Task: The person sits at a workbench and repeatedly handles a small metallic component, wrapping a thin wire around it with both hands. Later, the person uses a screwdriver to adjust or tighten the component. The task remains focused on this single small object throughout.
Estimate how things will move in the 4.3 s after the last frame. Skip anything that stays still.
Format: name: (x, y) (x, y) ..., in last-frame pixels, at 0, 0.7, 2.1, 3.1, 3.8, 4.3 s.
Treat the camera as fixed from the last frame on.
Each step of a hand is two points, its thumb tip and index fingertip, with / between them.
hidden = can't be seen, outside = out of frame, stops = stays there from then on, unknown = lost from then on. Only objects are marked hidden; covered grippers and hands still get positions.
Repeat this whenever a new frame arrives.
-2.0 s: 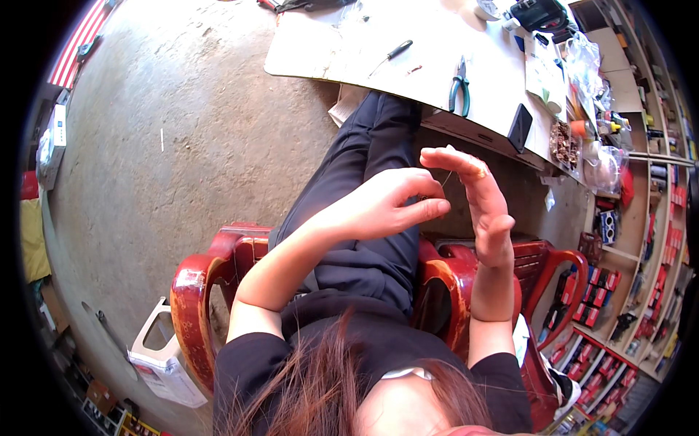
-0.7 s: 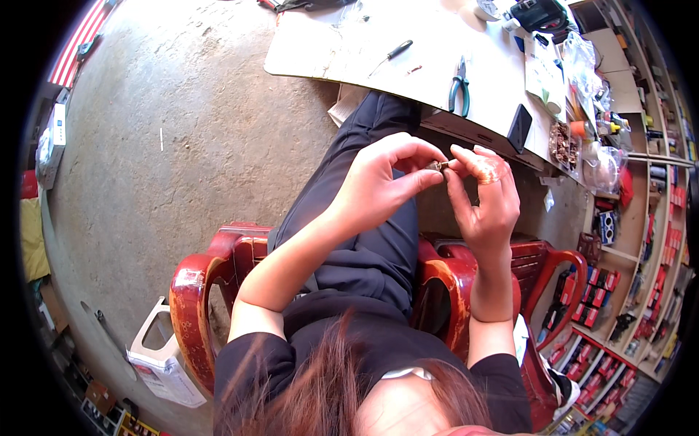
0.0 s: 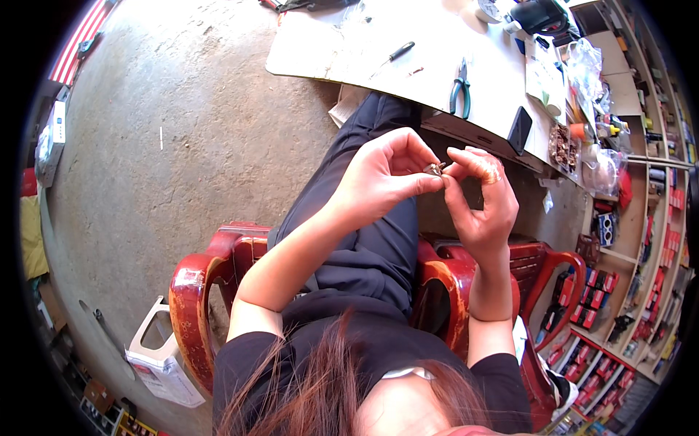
thin copper wire coil: (489, 173) (502, 165) (503, 166) (519, 161) (510, 164) (462, 213)
left hand: (439, 184)/(431, 163) (441, 170)/(446, 165) (442, 195)/(450, 171) (427, 173)/(445, 162) (443, 192)/(447, 188) (441, 192)/(443, 191)
right hand: (449, 177)/(452, 155) (460, 171)/(466, 146) (458, 178)/(461, 155) (479, 168)/(486, 146) (471, 173)/(475, 152) (539, 220)/(459, 249)

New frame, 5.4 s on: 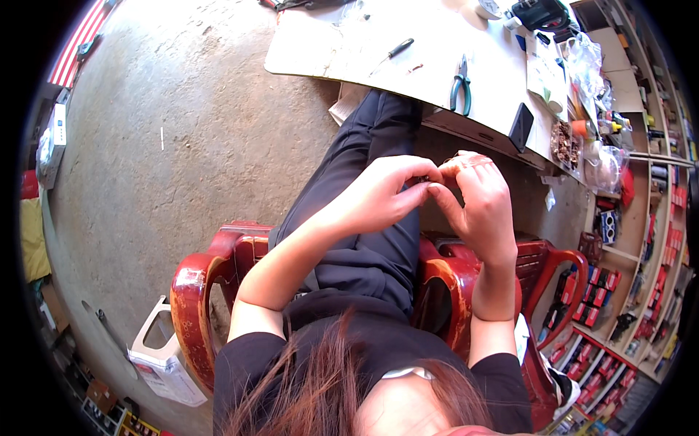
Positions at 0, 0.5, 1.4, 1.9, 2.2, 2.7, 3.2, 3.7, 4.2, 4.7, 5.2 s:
small metal motor armature: (422, 180) (425, 168) (425, 182) (435, 183) (432, 180) (427, 175) (435, 174) (438, 162) (433, 170) hidden hidden
thin copper wire coil: (472, 162) (478, 163) (482, 166) (459, 171) (465, 188) (508, 162) (487, 163) (487, 162) (487, 162) (486, 160) (505, 158)
left hand: (430, 190)/(434, 186) (428, 175)/(430, 165) (439, 200)/(450, 169) (432, 181)/(439, 171) (440, 190)/(443, 190) (436, 190)/(444, 186) (440, 184)/(441, 170) (433, 167)/(441, 160) (441, 185)/(445, 164) (437, 181)/(444, 169) (434, 171)/(435, 173)
right hand: (432, 189)/(447, 174) (444, 180)/(452, 175) (448, 181)/(458, 181) (432, 194)/(446, 194) (459, 202)/(455, 214) (515, 205)/(477, 150) (452, 177)/(461, 140) (450, 169)/(457, 164) (452, 173)/(461, 172) (451, 174)/(461, 171) (555, 185)/(486, 129)

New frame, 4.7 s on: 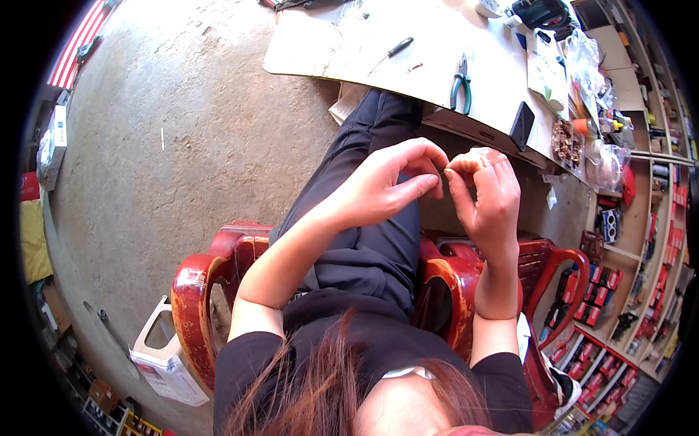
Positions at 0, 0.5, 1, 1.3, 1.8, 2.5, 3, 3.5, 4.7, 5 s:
thin copper wire coil: (486, 159) (505, 158) (461, 198) (504, 158) (507, 167) (476, 153) (483, 152) (489, 151) (459, 145) (473, 162)
left hand: (436, 181)/(444, 169) (433, 171)/(434, 173) (435, 178)/(435, 176) (443, 196)/(444, 194) (443, 196)/(443, 194) (437, 185)/(436, 186) (439, 185)/(438, 188) (442, 191)/(442, 193) (430, 160)/(437, 185) (433, 165)/(432, 195)
right hand: (450, 173)/(461, 171) (555, 185)/(485, 128) (548, 199)/(460, 226) (551, 214)/(480, 126) (595, 217)/(506, 136) (478, 217)/(448, 155) (504, 203)/(449, 142) (527, 212)/(458, 135) (452, 187)/(440, 162) (573, 164)/(490, 170)

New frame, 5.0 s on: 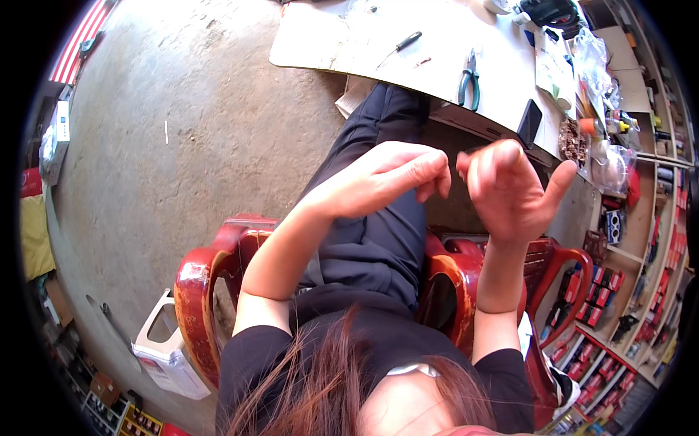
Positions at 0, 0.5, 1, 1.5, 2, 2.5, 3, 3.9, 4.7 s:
small metal motor armature: hidden hidden hidden hidden (435, 158) (443, 149) (444, 150) (443, 147) hidden
thin copper wire coil: (484, 159) (468, 180) (488, 144) (500, 139) (475, 153) (490, 150) stops
left hand: (444, 161)/(441, 191) (440, 153)/(440, 186) (446, 161)/(443, 196) (449, 185)/(450, 185) (434, 171)/(440, 153) (441, 160)/(444, 143) (446, 162)/(441, 148) (444, 154)/(444, 144) (443, 153)/(449, 160)
right hand: (582, 164)/(502, 167) (565, 171)/(472, 212) (582, 164)/(485, 100) (594, 167)/(507, 91) (452, 161)/(448, 130) (456, 153)/(459, 130) (456, 155)/(460, 129) (457, 151)/(458, 127) (461, 151)/(460, 129)

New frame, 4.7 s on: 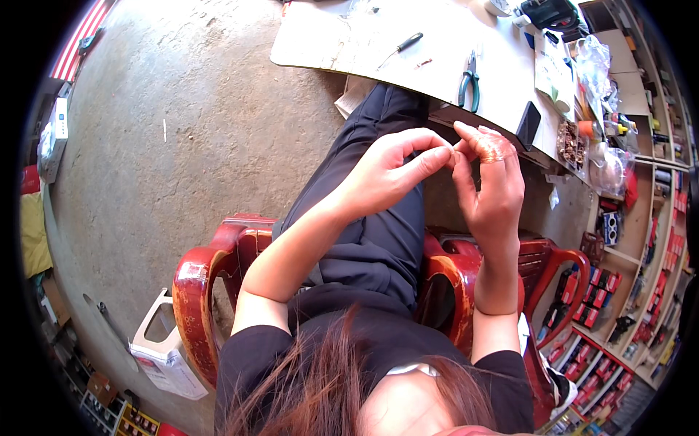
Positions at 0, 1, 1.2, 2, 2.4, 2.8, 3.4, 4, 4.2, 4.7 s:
small metal motor armature: hidden hidden hidden (430, 179) (433, 162) (435, 160) (438, 157) (439, 147) (439, 147) (444, 162)
thin copper wire coil: (493, 150) (481, 155) (469, 156) (472, 179) (485, 158) (489, 164) (494, 171) (494, 168) (494, 166) (489, 155)
left hand: (444, 155)/(449, 162) (445, 173)/(446, 180) (441, 183)/(437, 181) (437, 191)/(440, 186) (438, 173)/(444, 165) (440, 161)/(448, 158) (445, 168)/(443, 153) (439, 150)/(449, 147) (440, 155)/(450, 149) (444, 168)/(449, 156)
right hand: (461, 153)/(461, 132) (464, 225)/(448, 123) (444, 187)/(454, 179) (523, 160)/(466, 205) (472, 192)/(453, 167) (516, 162)/(483, 178) (516, 174)/(483, 196) (517, 174)/(485, 191) (516, 170)/(485, 186) (476, 168)/(464, 159)

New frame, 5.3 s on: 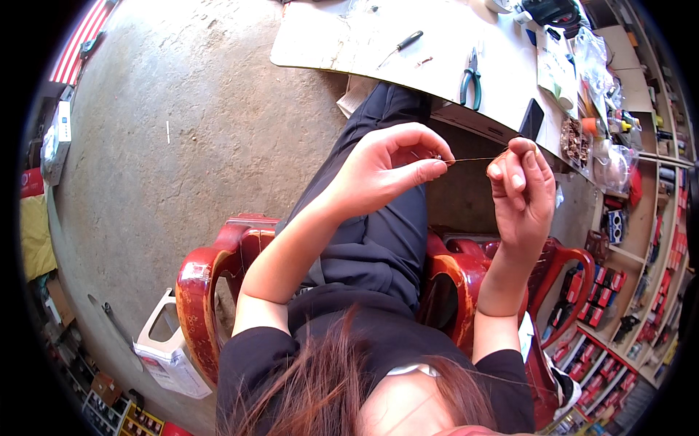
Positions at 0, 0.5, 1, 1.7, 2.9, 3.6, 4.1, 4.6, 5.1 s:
small metal motor armature: (439, 159) (439, 168) (446, 170) (448, 185) hidden hidden hidden (434, 183) hidden
thin copper wire coil: (499, 160) (545, 166) (496, 224) (531, 204) (526, 155) (493, 144) (478, 118) (482, 123) (450, 182)
left hand: (442, 169)/(447, 157) (440, 182)/(446, 161) (440, 178)/(451, 163) (440, 198)/(456, 180) (454, 216)/(469, 198) (429, 179)/(437, 181) (416, 167)/(424, 170) (416, 172)/(430, 174) (418, 170)/(415, 170)
right hand: (533, 155)/(510, 138) (521, 160)/(521, 137) (489, 256)/(480, 253) (570, 230)/(518, 248) (539, 250)/(503, 115) (481, 182)/(457, 158) (509, 188)/(461, 110) (570, 154)/(486, 99) (499, 157)/(442, 201)

